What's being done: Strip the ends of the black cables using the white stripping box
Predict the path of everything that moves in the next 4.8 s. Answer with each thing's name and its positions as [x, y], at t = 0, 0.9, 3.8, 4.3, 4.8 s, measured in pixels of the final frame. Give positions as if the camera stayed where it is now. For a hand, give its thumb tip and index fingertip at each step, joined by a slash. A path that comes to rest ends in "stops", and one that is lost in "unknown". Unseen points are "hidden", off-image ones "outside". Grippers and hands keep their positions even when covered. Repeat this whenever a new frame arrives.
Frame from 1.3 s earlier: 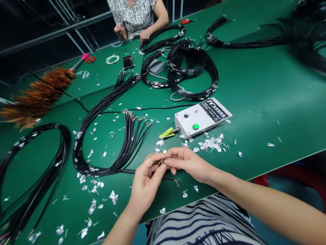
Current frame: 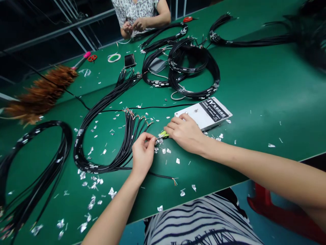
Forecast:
bundle of black cables: [78, 144] [78, 144] [103, 184] [82, 154] [60, 170]
left hand: [157, 138]/[155, 141] [157, 136]/[157, 139] [80, 154]/[100, 156] [137, 141]/[137, 139] [122, 170]/[119, 168]

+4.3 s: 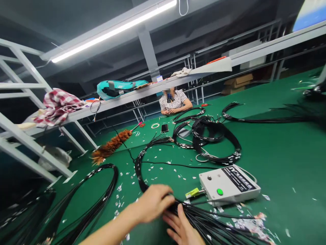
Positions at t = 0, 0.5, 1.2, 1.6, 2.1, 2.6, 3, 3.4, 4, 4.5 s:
bundle of black cables: [144, 186] [131, 195] [141, 186] stops
single black cable: hidden [185, 212] [205, 217] [185, 218] [185, 212] [189, 214] stops
left hand: [171, 190]/[170, 189] [154, 219]/[152, 217] [199, 220]/[204, 220] [185, 219]/[187, 228] [190, 210]/[194, 215] [194, 212]/[195, 220] [193, 216]/[196, 223] [192, 216]/[196, 225] [190, 217]/[192, 215] [200, 217]/[197, 217]

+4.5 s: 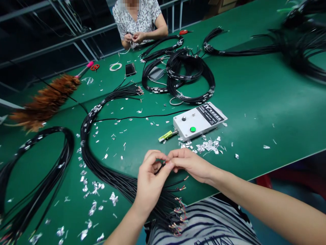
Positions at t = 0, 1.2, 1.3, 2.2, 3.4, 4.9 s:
single black cable: [161, 162] [152, 147] [153, 145] [155, 143] [156, 142] [115, 139]
left hand: [173, 161]/[169, 161] [154, 145]/[154, 148] [155, 143]/[155, 146] [158, 139]/[158, 143] [157, 141]/[156, 143] [110, 128]/[105, 123]
right hand: [168, 164]/[169, 166] [172, 134]/[168, 134] [171, 133]/[168, 133] [170, 132]/[171, 136] [203, 137]/[198, 142] [186, 177]/[187, 183]

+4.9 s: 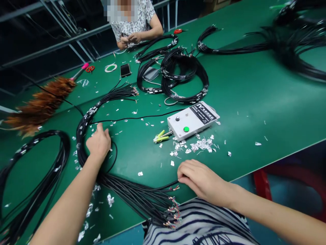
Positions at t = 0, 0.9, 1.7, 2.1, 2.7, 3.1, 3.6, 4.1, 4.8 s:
single black cable: [110, 141] [129, 141] stops
single black cable: [171, 184] [163, 165] [163, 165] [164, 166] [163, 166] [163, 165] [164, 160] [165, 161] [160, 163]
left hand: [104, 130]/[98, 125] [168, 165]/[172, 168] [168, 165]/[172, 170] [170, 165]/[173, 171] [170, 165]/[171, 171] [166, 165]/[170, 168] [170, 158]/[172, 160] [174, 161]/[173, 158] [165, 160]/[164, 162]
right hand: [179, 176]/[180, 182] [174, 165]/[172, 161] [174, 159]/[172, 161] [172, 161]/[170, 162] [168, 161]/[169, 162] [170, 161]/[171, 164] [170, 160]/[171, 165] [168, 161]/[171, 164] [173, 159]/[171, 165]

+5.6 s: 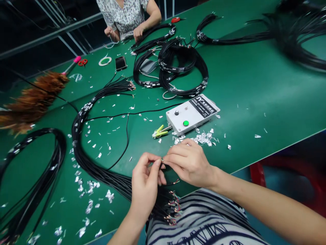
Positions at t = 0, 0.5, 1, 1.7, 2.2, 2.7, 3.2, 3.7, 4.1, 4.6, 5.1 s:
single black cable: [156, 162] [157, 160] [148, 141] [149, 140] [149, 139] [115, 131] [135, 124] stops
single black cable: hidden hidden hidden hidden [165, 181] [165, 181] [163, 170] [159, 156] [157, 157] [155, 159] [155, 161]
left hand: [161, 160]/[162, 164] [161, 156]/[163, 162] [149, 140]/[149, 143] [151, 136]/[150, 139] [150, 137]/[150, 139] [114, 128]/[111, 129] [149, 150]/[150, 148] [162, 158]/[164, 170] [161, 158]/[165, 163] [160, 159]/[164, 164] [161, 161]/[161, 161]
right hand: [166, 158]/[164, 163] [166, 155]/[166, 155] [162, 128]/[162, 131] [161, 130]/[162, 132] [193, 133]/[191, 137] [183, 174]/[177, 168] [173, 162]/[174, 167] [166, 146]/[165, 151] [164, 152]/[162, 152] [162, 156]/[162, 157] [159, 157]/[161, 157]

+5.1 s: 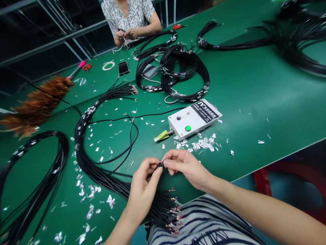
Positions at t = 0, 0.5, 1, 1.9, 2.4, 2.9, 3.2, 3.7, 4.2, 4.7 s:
single black cable: [157, 167] [154, 165] [155, 167] [158, 173] [163, 167] [155, 162] [156, 164] [155, 159] [148, 147] [150, 143]
left hand: [163, 166]/[163, 167] [158, 162]/[160, 155] [158, 165]/[160, 156] [170, 173]/[174, 166] [169, 165]/[171, 168] [161, 158]/[159, 162] [162, 160]/[161, 165] [159, 154]/[156, 159] [153, 144]/[150, 148] [156, 139]/[151, 142]
right hand: [162, 163]/[163, 163] [161, 163]/[161, 162] [162, 164]/[162, 166] [164, 174]/[166, 172] [166, 167]/[169, 170] [170, 156]/[169, 159] [162, 164]/[164, 166] [162, 155]/[164, 155] [165, 135]/[164, 136] [165, 131]/[167, 137]

